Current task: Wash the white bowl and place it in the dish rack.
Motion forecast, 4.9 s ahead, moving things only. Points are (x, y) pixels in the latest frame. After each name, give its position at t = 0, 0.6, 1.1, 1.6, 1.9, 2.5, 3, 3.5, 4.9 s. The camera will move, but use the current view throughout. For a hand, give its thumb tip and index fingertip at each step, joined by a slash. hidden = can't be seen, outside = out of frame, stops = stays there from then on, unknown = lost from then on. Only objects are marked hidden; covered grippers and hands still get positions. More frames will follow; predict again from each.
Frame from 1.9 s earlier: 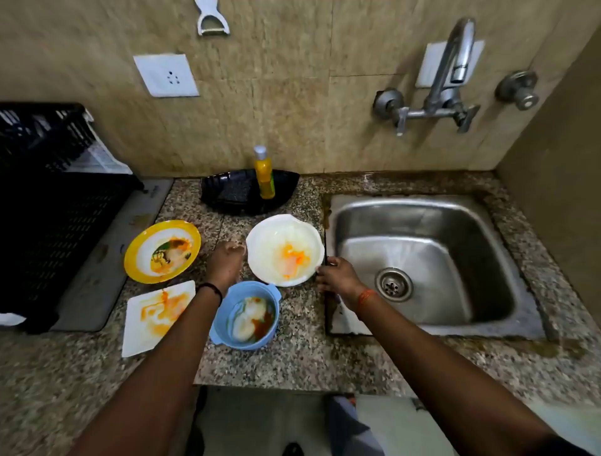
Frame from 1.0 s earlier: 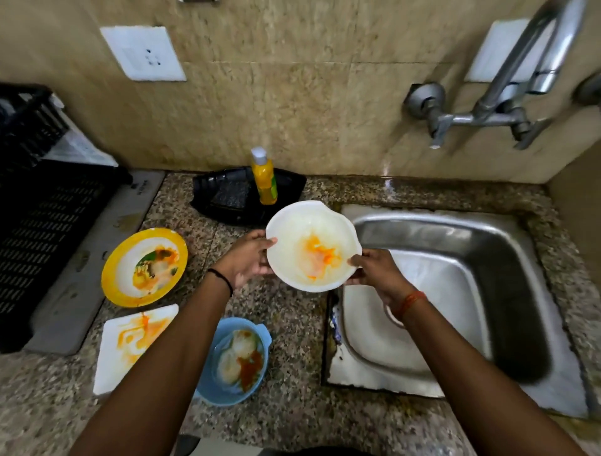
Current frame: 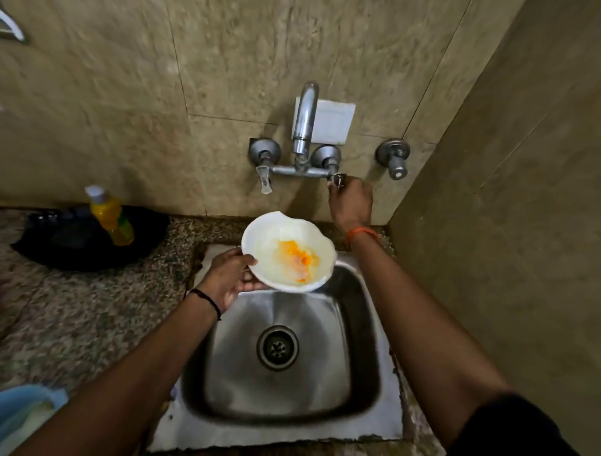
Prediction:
white bowl: (288, 252) (284, 250) (276, 253) (278, 258) (274, 259) (277, 262) (281, 264) (282, 273) (268, 274)
left hand: (258, 263)/(261, 250) (255, 262)/(254, 252) (249, 266)/(248, 255) (248, 273)/(248, 259) (246, 277)/(245, 264) (243, 276)/(244, 265) (246, 275)/(249, 265) (249, 282)/(252, 272) (231, 285)/(233, 269)
right hand: (330, 181)/(334, 188) (336, 182)/(340, 186) (312, 216)/(323, 205) (277, 304)/(286, 267) (272, 308)/(287, 288) (268, 304)/(269, 288) (279, 287)/(288, 265) (279, 287)/(290, 255) (275, 308)/(278, 299)

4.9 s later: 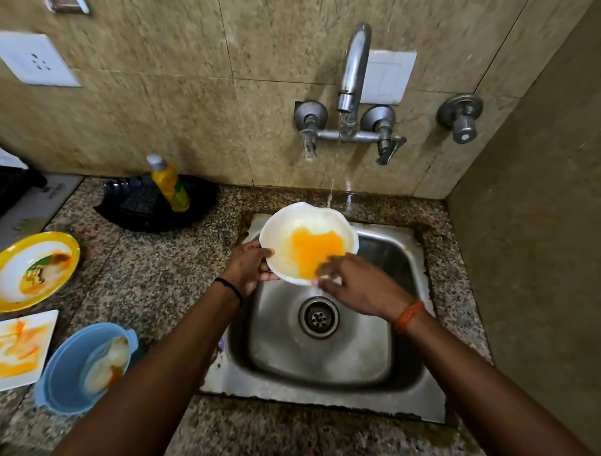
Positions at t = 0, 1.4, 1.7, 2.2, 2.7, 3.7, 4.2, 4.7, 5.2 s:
white bowl: (309, 244) (331, 230) (339, 232) (328, 236) (319, 239) (327, 253) (323, 251) (318, 252) (317, 247)
left hand: (273, 253)/(276, 238) (292, 233)/(294, 219) (301, 232)/(302, 215) (292, 243)/(294, 228) (284, 252)/(285, 232) (293, 262)/(297, 247) (291, 258)/(294, 245) (285, 259)/(288, 245) (287, 266)/(289, 257)
right hand: (314, 277)/(318, 269) (393, 146)/(392, 155) (391, 140)/(387, 159) (311, 281)/(316, 247) (303, 289)/(323, 269) (302, 280)/(300, 250) (324, 235)/(320, 236) (320, 223)/(323, 225) (356, 230)/(370, 214)

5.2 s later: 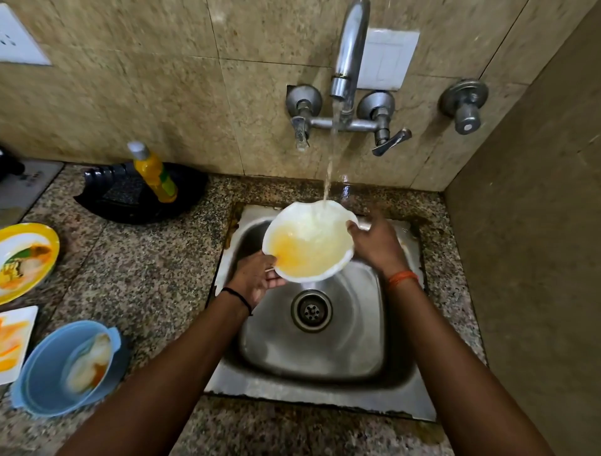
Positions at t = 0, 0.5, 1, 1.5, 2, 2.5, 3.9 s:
white bowl: (310, 242) (298, 242) (307, 240) (311, 245) (323, 233) (328, 229) (303, 236)
left hand: (278, 261)/(280, 252) (261, 237)/(272, 213) (276, 250)/(275, 244) (272, 229)/(277, 217) (269, 239)/(281, 237) (313, 211)/(313, 208) (294, 229)/(297, 218)
right hand: (350, 225)/(365, 207) (321, 266)/(322, 249) (343, 223)/(346, 228) (339, 259)/(342, 242) (366, 247)/(356, 220) (350, 261)/(358, 225) (325, 212)/(323, 206)

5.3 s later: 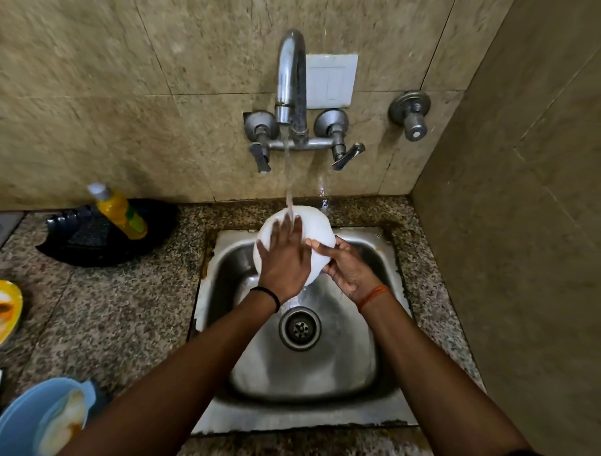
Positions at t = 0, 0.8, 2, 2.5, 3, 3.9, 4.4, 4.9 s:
white bowl: (296, 245) (305, 237) (294, 237) (299, 241) (296, 241) (310, 233) (282, 256) (297, 246)
left hand: (309, 240)/(297, 214) (308, 217)/(301, 203) (268, 252)/(271, 243) (273, 251)/(277, 244) (270, 249)/(275, 242) (300, 208)/(304, 198) (273, 226)/(275, 218) (281, 215)/(283, 211)
right hand: (311, 245)/(309, 235) (319, 232)/(317, 224) (292, 219)/(292, 219) (292, 228)/(292, 214) (303, 225)/(296, 215) (338, 156)/(340, 165) (276, 200)/(277, 201) (328, 154)/(332, 159)

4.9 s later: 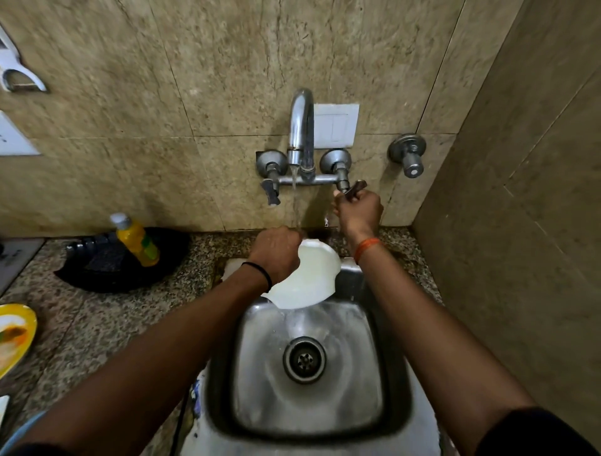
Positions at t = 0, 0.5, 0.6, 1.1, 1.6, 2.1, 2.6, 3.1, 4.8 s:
white bowl: (303, 275) (306, 269) (305, 268) (307, 278) (287, 286) (212, 306) (10, 333) outside outside
left hand: (289, 244)/(291, 241) (290, 244)/(306, 230) (287, 245)/(304, 228) (268, 283)/(290, 259) (254, 303)/(246, 261) (176, 317)/(168, 278) outside outside outside
right hand: (333, 189)/(337, 193) (339, 199)/(349, 191) (332, 214)/(342, 213) (327, 273)/(318, 274) (318, 299)/(309, 277) (252, 294)/(239, 286) (26, 319)/(22, 303) outside outside

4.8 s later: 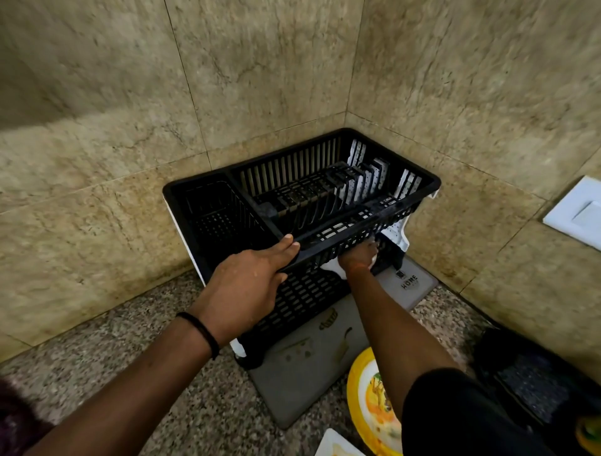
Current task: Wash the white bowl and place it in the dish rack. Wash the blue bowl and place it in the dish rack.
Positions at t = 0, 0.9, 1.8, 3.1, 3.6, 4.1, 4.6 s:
left hand: (287, 267)/(303, 229) (298, 340)/(306, 313) outside outside outside outside unknown
right hand: (341, 244)/(365, 241) (332, 320)/(325, 316) outside unknown

